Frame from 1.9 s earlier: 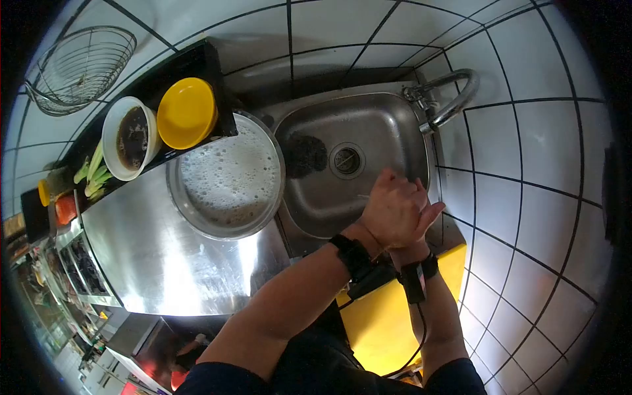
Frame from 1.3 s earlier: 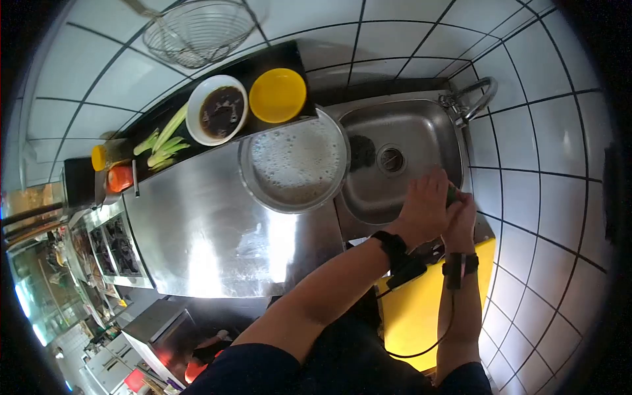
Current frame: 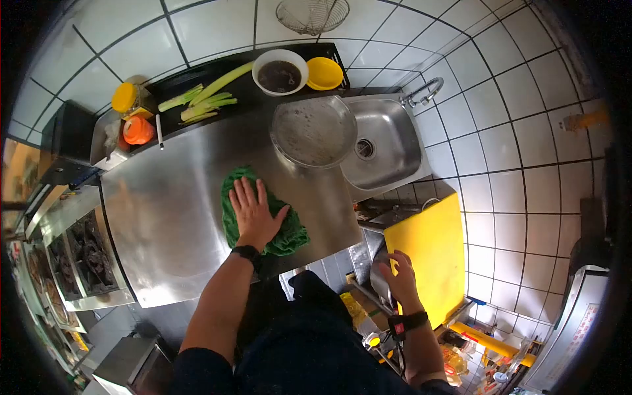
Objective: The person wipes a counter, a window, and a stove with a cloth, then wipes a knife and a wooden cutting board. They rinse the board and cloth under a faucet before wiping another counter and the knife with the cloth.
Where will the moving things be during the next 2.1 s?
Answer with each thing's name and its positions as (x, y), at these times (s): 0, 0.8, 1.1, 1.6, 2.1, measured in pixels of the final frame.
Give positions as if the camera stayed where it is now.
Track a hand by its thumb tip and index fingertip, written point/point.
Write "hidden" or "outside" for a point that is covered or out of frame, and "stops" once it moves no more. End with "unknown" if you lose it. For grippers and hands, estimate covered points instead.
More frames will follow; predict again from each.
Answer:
green cloth: (261, 214) (286, 242) (163, 263) (169, 276) (163, 287)
left hand: (285, 207)/(257, 180) (302, 247)/(284, 216) (160, 255)/(135, 253) (180, 276)/(157, 263) (169, 299)/(149, 292)
right hand: (378, 270)/(386, 257) (392, 258)/(394, 245) (371, 263)/(371, 251) (192, 285)/(182, 271) (178, 287)/(169, 271)

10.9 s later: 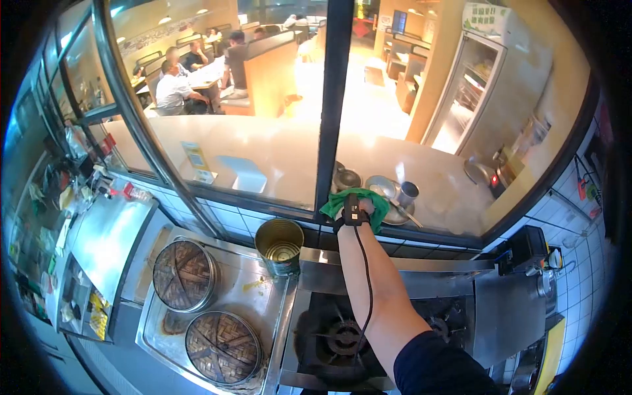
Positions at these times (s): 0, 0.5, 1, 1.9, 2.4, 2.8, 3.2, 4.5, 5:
green cloth: hidden hidden hidden (486, 342) (437, 388) outside (286, 375) (499, 348) (533, 335)

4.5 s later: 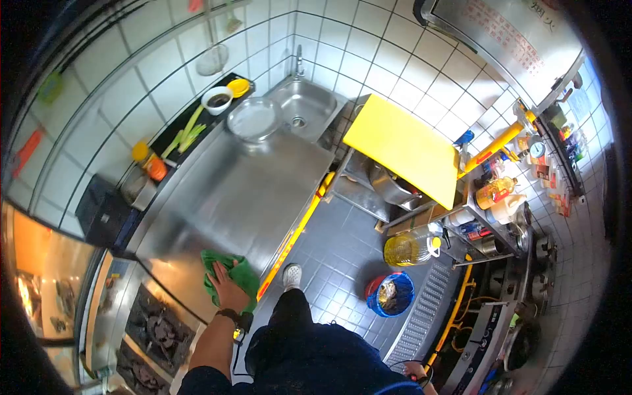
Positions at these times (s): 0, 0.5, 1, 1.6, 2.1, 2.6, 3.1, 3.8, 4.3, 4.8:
green cloth: (231, 278) (300, 186) (315, 165) (211, 301) (206, 290) (211, 181) (241, 268) (275, 279) (314, 368) (277, 385)
left hand: (248, 284)/(232, 260) (308, 198)/(314, 180) (326, 175)/(326, 155) (212, 292)/(194, 299) (198, 274)/(182, 283) (229, 166)/(214, 163) (249, 254)/(228, 269) (275, 292)/(265, 283) outside outside
right hand: (408, 361)/(405, 362) (408, 366)/(406, 367) (418, 349)/(417, 349) (451, 284)/(448, 282) (447, 291)/(447, 284) (432, 251)/(428, 254) (352, 159)/(346, 160) (261, 242)/(248, 243) (292, 349)/(298, 351) (262, 386)/(264, 389)

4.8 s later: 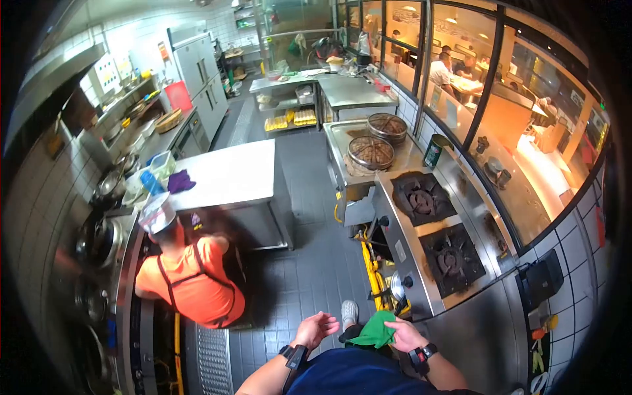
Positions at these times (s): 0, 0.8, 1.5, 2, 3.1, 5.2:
green cloth: (375, 332) (316, 161) (278, 121) (272, 111) (313, 71) (372, 96)
left hand: (320, 313)/(330, 316) (299, 190)/(298, 190) (258, 143)/(256, 142) (259, 119)/(258, 120) (301, 77)/(302, 77) (280, 87)/(279, 89)
right hand: (387, 323)/(379, 318) (336, 139)/(326, 143) (296, 106)/(289, 109) (284, 105)/(281, 109) (328, 70)/(326, 70) (373, 94)/(381, 94)

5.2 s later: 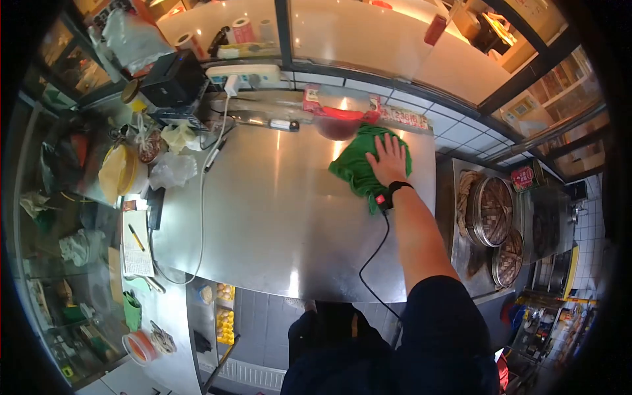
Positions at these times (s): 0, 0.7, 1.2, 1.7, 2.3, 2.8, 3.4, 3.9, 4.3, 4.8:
green cloth: (368, 163) (270, 267) (272, 261) (253, 394) outside outside outside outside outside outside
left hand: outside/(262, 394) outside (385, 391)/(385, 390) outside outside outside outside outside outside outside
right hand: (367, 157)/(376, 138) (273, 289)/(257, 269) (267, 269)/(255, 254) (245, 390)/(244, 389) outside outside outside outside outside outside

